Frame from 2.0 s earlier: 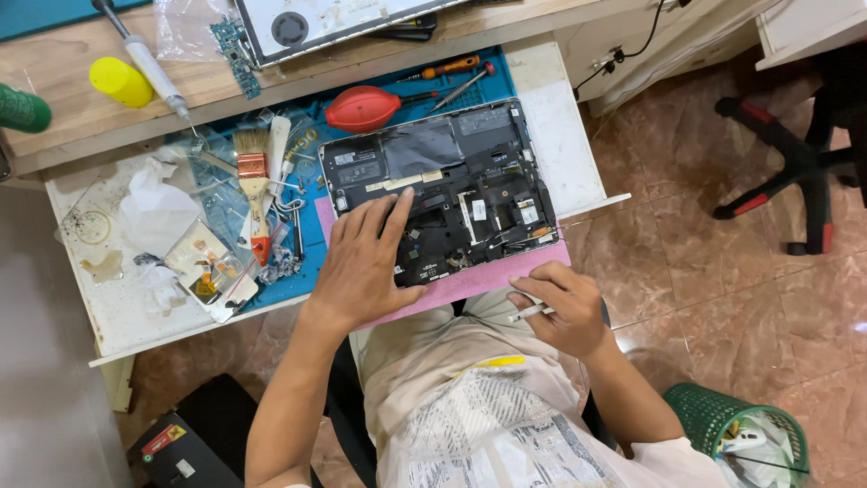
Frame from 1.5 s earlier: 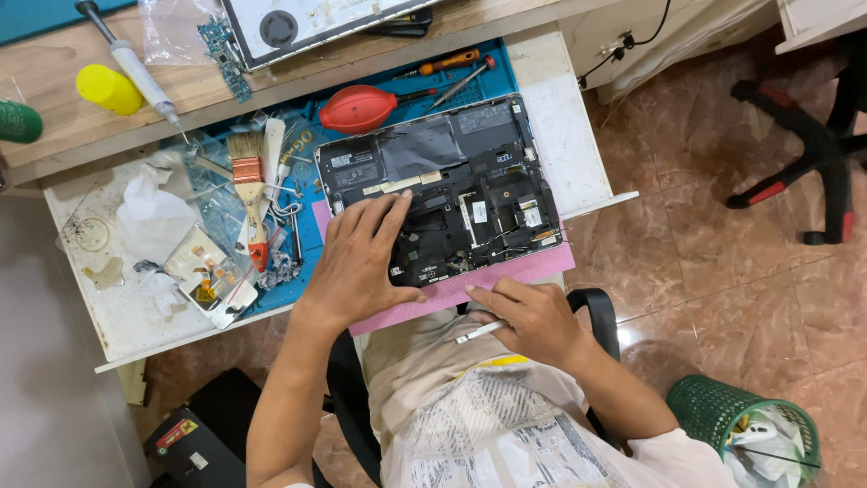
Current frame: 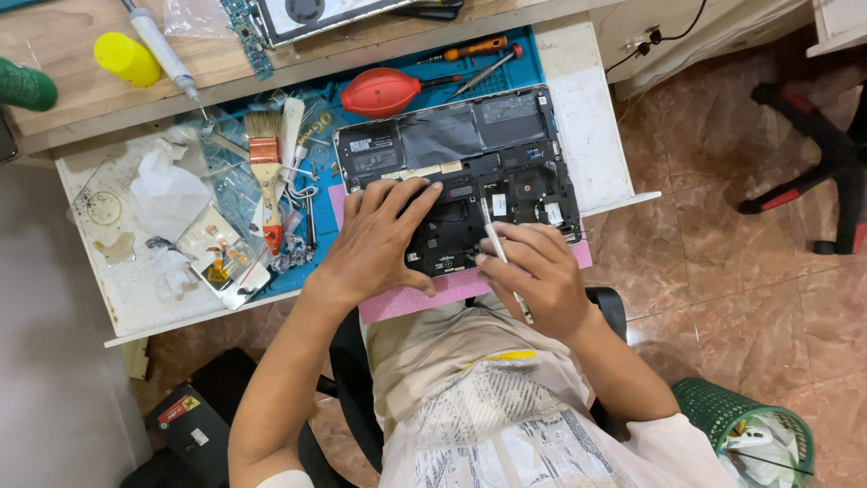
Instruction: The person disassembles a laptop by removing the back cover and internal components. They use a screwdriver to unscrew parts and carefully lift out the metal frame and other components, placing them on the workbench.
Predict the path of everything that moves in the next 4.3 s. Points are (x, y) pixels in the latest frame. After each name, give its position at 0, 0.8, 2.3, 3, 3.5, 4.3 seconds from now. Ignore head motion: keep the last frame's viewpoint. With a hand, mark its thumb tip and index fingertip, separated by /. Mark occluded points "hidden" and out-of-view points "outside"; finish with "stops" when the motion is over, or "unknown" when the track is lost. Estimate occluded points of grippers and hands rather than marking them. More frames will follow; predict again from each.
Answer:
silver precision craft knife: (507, 264) (450, 285) (523, 243) (513, 221) (513, 221) (499, 253)
left hand: (430, 301)/(437, 186) (425, 279)/(427, 185) (452, 278)/(449, 207) (456, 271)/(447, 204) (459, 274)/(443, 198) (459, 270)/(434, 196)
right hand: (482, 270)/(475, 264) (441, 298)/(443, 299) (494, 247)/(492, 241) (484, 224)/(486, 231) (484, 225)/(486, 231) (482, 238)/(477, 227)

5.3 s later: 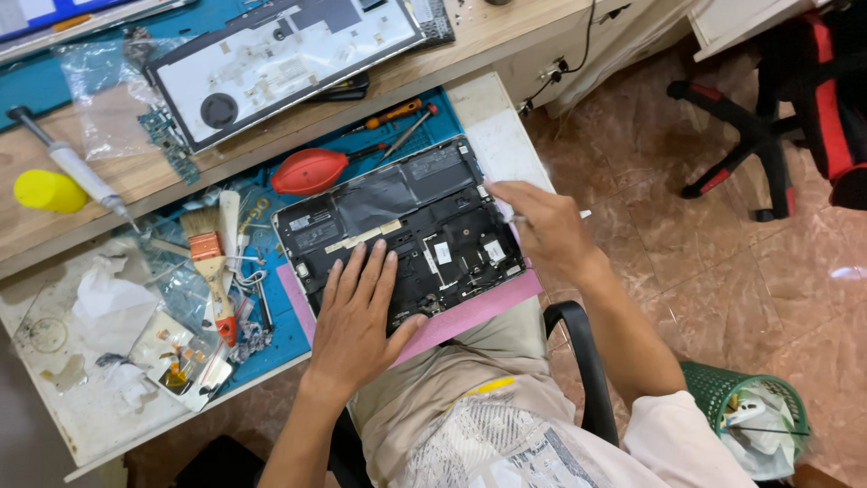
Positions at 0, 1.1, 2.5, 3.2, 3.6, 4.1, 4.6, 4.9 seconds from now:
silver precision craft knife: (547, 217) (443, 354) (366, 311) (344, 305) (306, 262) (306, 256) stops
left hand: (425, 317)/(395, 255) (332, 321)/(323, 289) (327, 336)/(295, 293) (321, 336)/(287, 294) (320, 341)/(283, 296) (333, 340)/(284, 294) stops
right hand: (520, 210)/(483, 189) (418, 342)/(405, 317) (351, 333)/(330, 286) (327, 331)/(322, 289) (300, 260)/(287, 249) (293, 265)/(291, 259) (296, 272)/(290, 259) (291, 265)/(284, 255)

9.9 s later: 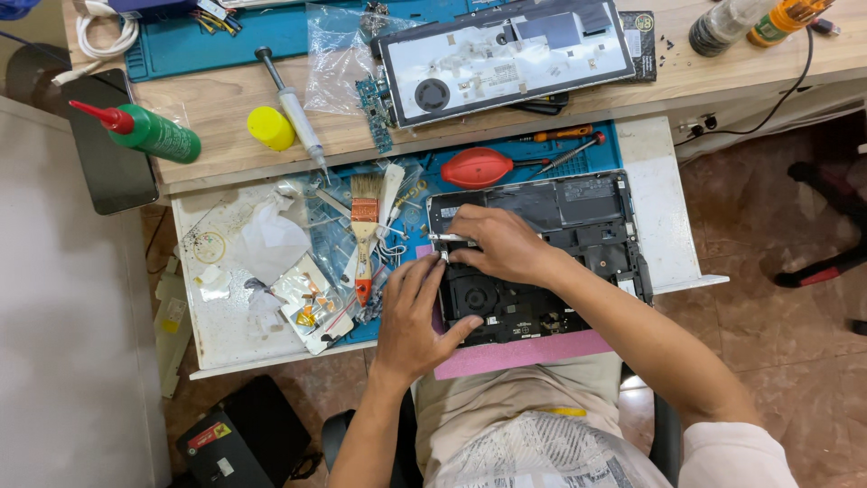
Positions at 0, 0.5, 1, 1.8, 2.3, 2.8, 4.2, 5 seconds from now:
silver precision craft knife: (459, 237) (458, 241) (459, 239) (516, 309) (513, 301) (509, 360) (529, 360) (521, 354)
left hand: (482, 318)/(444, 263) (469, 305)/(447, 265) (468, 311)/(455, 281) (463, 327)/(456, 282) (465, 328)/(456, 283) (463, 332)/(458, 282) (477, 345)/(460, 272) (475, 338)/(456, 268)
right hand: (452, 251)/(449, 241) (452, 250)/(447, 241) (455, 254)/(449, 242) (500, 334)/(486, 277) (499, 335)/(483, 275) (507, 363)/(491, 340) (526, 350)/(519, 336) (516, 348)/(512, 335)

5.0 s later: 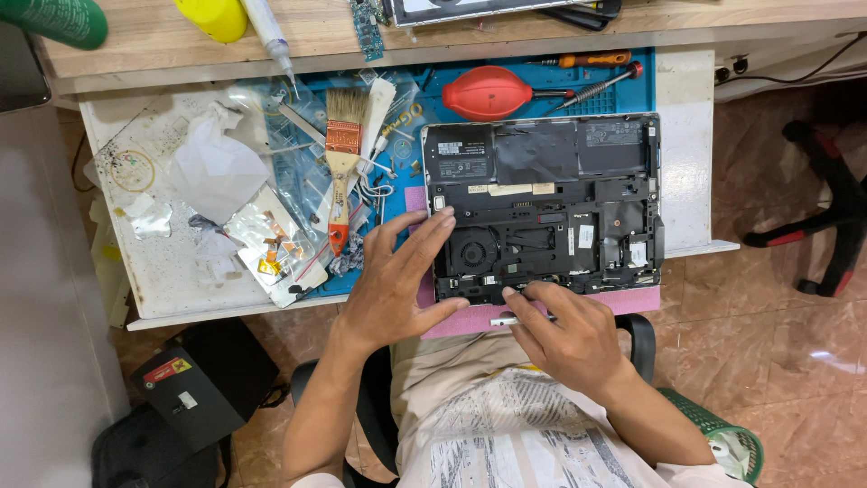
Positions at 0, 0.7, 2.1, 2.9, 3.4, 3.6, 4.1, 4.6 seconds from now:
silver precision craft knife: (518, 321) (524, 309) (538, 297) (529, 267) (536, 262) (565, 279) (656, 311) (607, 340)
right hand: (513, 314)/(509, 300) (517, 306)/(515, 291) (516, 296)/(511, 285) (519, 272)/(519, 259) (522, 265)/(521, 254) (547, 279)/(552, 269) (643, 310)/(647, 299) (582, 338)/(590, 329)

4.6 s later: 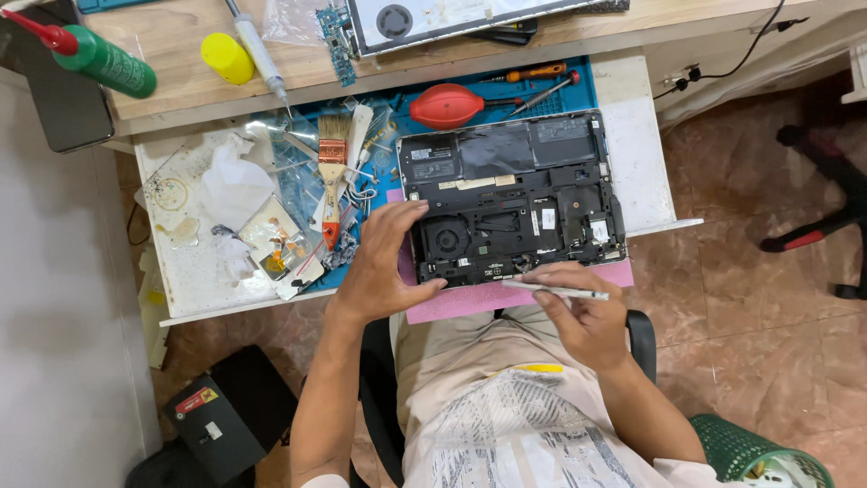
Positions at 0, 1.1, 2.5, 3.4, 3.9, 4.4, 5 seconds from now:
silver precision craft knife: (555, 289) (534, 231) (637, 204) (604, 256) (712, 225) (500, 316) (524, 280)
black laptop inner frame: (515, 228) (515, 228) (509, 235) (511, 231) (520, 224) (515, 204) (509, 204)
left hand: (445, 282)/(427, 206) (448, 281)/(428, 206) (461, 280)/(445, 208) (466, 278)/(441, 209) (469, 271)/(449, 198) (462, 244)/(452, 161) (445, 276)/(436, 267)
right hand: (533, 290)/(540, 281) (531, 289)/(492, 204) (612, 216)/(615, 201) (591, 254)/(565, 259) (710, 215)/(670, 212) (499, 313)/(492, 301) (519, 283)/(505, 266)

